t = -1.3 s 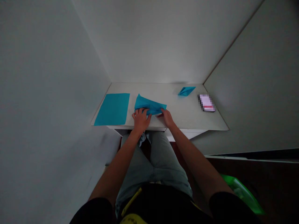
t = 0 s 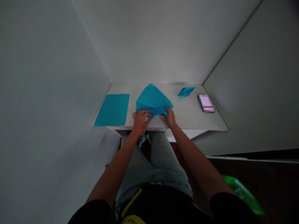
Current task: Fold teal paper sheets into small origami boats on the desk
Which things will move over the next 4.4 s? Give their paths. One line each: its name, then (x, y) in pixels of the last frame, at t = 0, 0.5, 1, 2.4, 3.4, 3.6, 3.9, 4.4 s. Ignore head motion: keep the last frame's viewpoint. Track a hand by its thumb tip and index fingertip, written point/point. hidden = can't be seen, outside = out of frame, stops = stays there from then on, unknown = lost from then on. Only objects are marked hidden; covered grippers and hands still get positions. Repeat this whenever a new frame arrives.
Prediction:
teal paper sheet: (153, 102) (153, 109) (152, 107) hidden (113, 107) stops
teal paper sheet: (186, 91) (186, 91) (186, 91) (186, 91) (186, 91) (186, 91) (186, 91) (176, 93)
left hand: (152, 117)/(151, 117) (146, 121)/(146, 123) (129, 115)/(132, 116) unknown
right hand: (167, 105)/(163, 108) (168, 105)/(165, 107) (173, 106)/(169, 107) (176, 105)/(175, 102) (173, 106)/(173, 105) (172, 107)/(172, 106) (172, 106)/(172, 104) (170, 104)/(168, 102)

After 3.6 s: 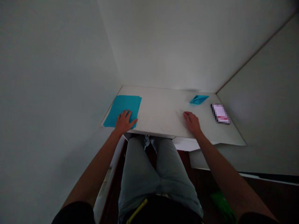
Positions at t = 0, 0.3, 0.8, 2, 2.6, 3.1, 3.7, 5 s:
teal paper sheet: (124, 109) (134, 112) stops
teal paper sheet: (199, 100) (199, 100) (189, 100) (168, 119) (165, 122) (165, 123) (163, 119) (165, 109)
left hand: (135, 119)/(131, 111) (134, 119)/(131, 111) (134, 118)/(131, 112) (164, 118)/(166, 117) (164, 117)/(163, 115) (164, 118)/(163, 116) (158, 110)/(159, 112) (156, 108)/(158, 110)
right hand: (184, 114)/(183, 113) (183, 114)/(183, 111) (181, 111)/(179, 108) (170, 120)/(169, 115) (170, 122)/(167, 118) (170, 122)/(167, 121) (167, 122)/(165, 118) (171, 119)/(169, 113)

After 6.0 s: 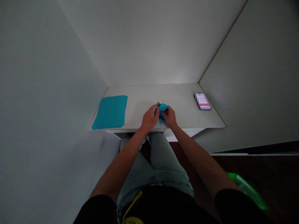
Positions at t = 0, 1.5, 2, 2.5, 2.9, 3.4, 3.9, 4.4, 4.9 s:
teal paper sheet: (162, 111) (147, 106) (137, 103) (117, 110) (117, 111) (115, 113) (113, 113) (139, 112) (160, 122)
left hand: (159, 109)/(160, 110) (127, 102)/(128, 104) (116, 101)/(116, 103) (106, 122)/(92, 117) (119, 121)/(114, 114) (124, 129)/(114, 119) (117, 128)/(119, 123) (147, 123)/(149, 120) (154, 146)/(154, 123)
right hand: (161, 111)/(162, 110) (165, 105)/(167, 106) (164, 106)/(166, 107) (163, 107)/(165, 108) (161, 108)/(163, 109) (161, 109)/(163, 110) (161, 110)/(162, 110) (159, 119)/(155, 108) (171, 129)/(166, 125)

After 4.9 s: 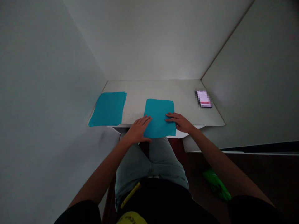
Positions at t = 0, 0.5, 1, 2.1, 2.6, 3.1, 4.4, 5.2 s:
teal paper sheet: (159, 118) (166, 110) (163, 100) (158, 113) (159, 113) (158, 112) (157, 109) (158, 109)
left hand: (152, 141)/(153, 118) (151, 115)/(151, 115) (149, 102)/(147, 97) (154, 114)/(152, 107) (158, 117)/(152, 105) (157, 116)/(148, 101) (155, 115)/(156, 110) (157, 120)/(156, 112)
right hand: (170, 125)/(165, 121) (177, 109)/(173, 109) (174, 105)/(171, 100) (164, 114)/(163, 109) (161, 118)/(166, 103) (163, 114)/(165, 106) (163, 116)/(160, 115) (160, 119)/(162, 107)

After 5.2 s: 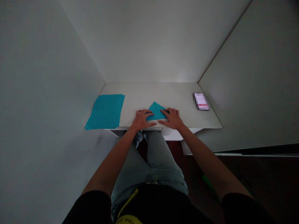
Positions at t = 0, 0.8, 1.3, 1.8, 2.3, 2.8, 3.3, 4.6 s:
teal paper sheet: (156, 112) (156, 115) (157, 115) (157, 121) (157, 117) (158, 125) (158, 124) (159, 129)
left hand: (155, 123)/(154, 115) (148, 113)/(150, 110) (148, 123)/(152, 116) (146, 124)/(147, 123) (146, 115)/(143, 111) (143, 129)/(147, 123) (147, 123)/(146, 114) (147, 128)/(149, 126)
right hand: (158, 122)/(160, 110) (166, 113)/(164, 106) (165, 121)/(162, 115) (171, 124)/(168, 123) (168, 114)/(168, 106) (171, 129)/(167, 122) (169, 120)/(168, 114) (171, 129)/(167, 124)

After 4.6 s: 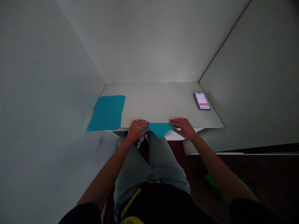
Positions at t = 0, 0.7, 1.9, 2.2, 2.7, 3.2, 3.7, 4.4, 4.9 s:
teal paper sheet: (160, 129) (160, 109) (160, 110) (161, 111) (161, 113) (158, 114) (159, 118) (159, 128) (162, 116)
left hand: (149, 129)/(150, 126) (152, 117)/(150, 114) (149, 113)/(147, 114) (149, 113)/(148, 115) (155, 121)/(153, 120) (152, 118)/(154, 115) (151, 116)/(152, 111) (152, 129)/(157, 124) (156, 116)/(156, 116)
right hand: (172, 129)/(168, 124) (169, 113)/(169, 109) (167, 114)/(168, 109) (167, 113)/(169, 108) (167, 115)/(165, 106) (165, 117)/(162, 114) (165, 116)/(163, 112) (165, 129)/(162, 126) (169, 112)/(167, 113)

